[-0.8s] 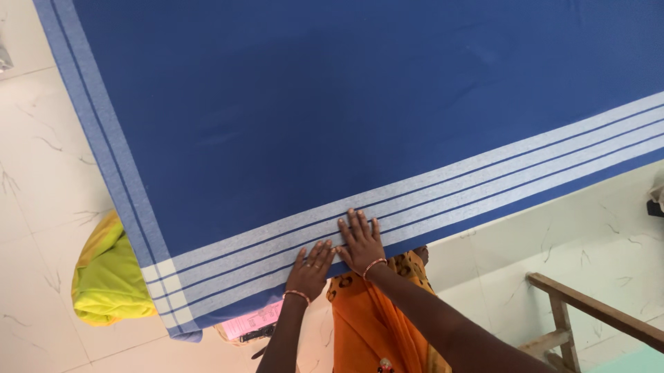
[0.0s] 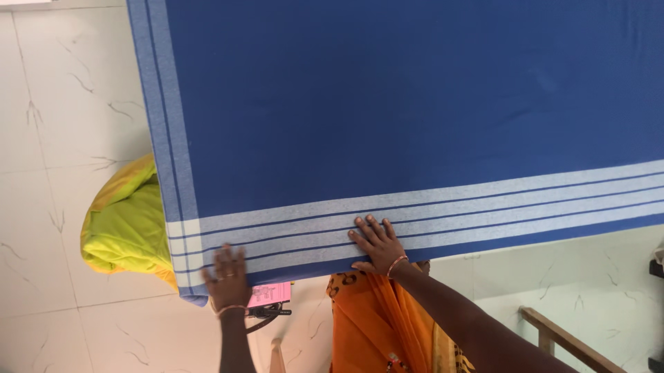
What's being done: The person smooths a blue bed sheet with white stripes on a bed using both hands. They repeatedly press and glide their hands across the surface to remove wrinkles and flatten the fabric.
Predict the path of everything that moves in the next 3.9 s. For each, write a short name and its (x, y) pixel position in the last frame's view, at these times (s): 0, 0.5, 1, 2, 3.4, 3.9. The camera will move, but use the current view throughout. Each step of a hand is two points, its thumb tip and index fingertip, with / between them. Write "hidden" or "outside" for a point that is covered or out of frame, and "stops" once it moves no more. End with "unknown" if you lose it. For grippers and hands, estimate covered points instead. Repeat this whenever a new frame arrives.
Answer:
blue bed sheet with white stripes: (389, 124) (392, 120) (393, 122) (381, 117) (373, 87) (343, 60)
left hand: (237, 277)/(238, 245) (205, 284)/(177, 263) (175, 273)/(187, 263) (195, 218)/(164, 214) (171, 126)/(158, 137) (167, 101)/(193, 106)
right hand: (351, 266)/(351, 231) (352, 264)/(352, 231) (352, 264)/(352, 231) (325, 160)/(342, 133) (251, 92)/(264, 62) (239, 69)/(261, 45)

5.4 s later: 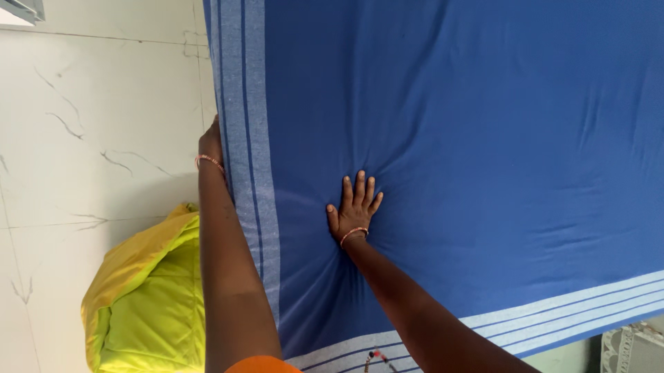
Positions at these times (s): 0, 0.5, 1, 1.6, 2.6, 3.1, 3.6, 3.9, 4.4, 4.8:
blue bed sheet with white stripes: (441, 166) (439, 165) (436, 166) (436, 151) (438, 153) (430, 145) (418, 151) (411, 159) (410, 153) (409, 154)
left hand: (216, 118)/(229, 129) (220, 137)/(213, 120) (223, 133)/(220, 122) (190, 64)/(185, 72) (214, 42)/(200, 46) (257, 70)/(200, 48) (203, 47)/(229, 52) (206, 61)/(208, 58) (203, 24)/(220, 33) (209, 47)/(218, 54)
right hand: (329, 203)/(348, 177) (327, 204)/(346, 178) (326, 203)/(344, 178) (326, 206)/(344, 182) (325, 205)/(344, 181) (293, 97)/(320, 66) (295, 95)/(320, 66) (292, 95)/(316, 67) stops

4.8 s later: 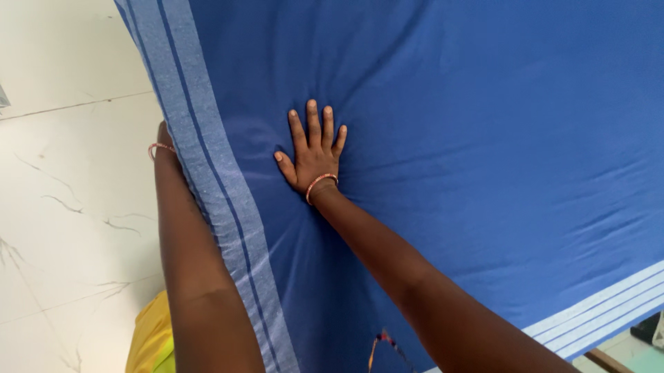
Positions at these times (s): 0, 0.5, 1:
left hand: (180, 102)/(192, 104) (130, 44)/(160, 44) (169, 137)/(138, 127)

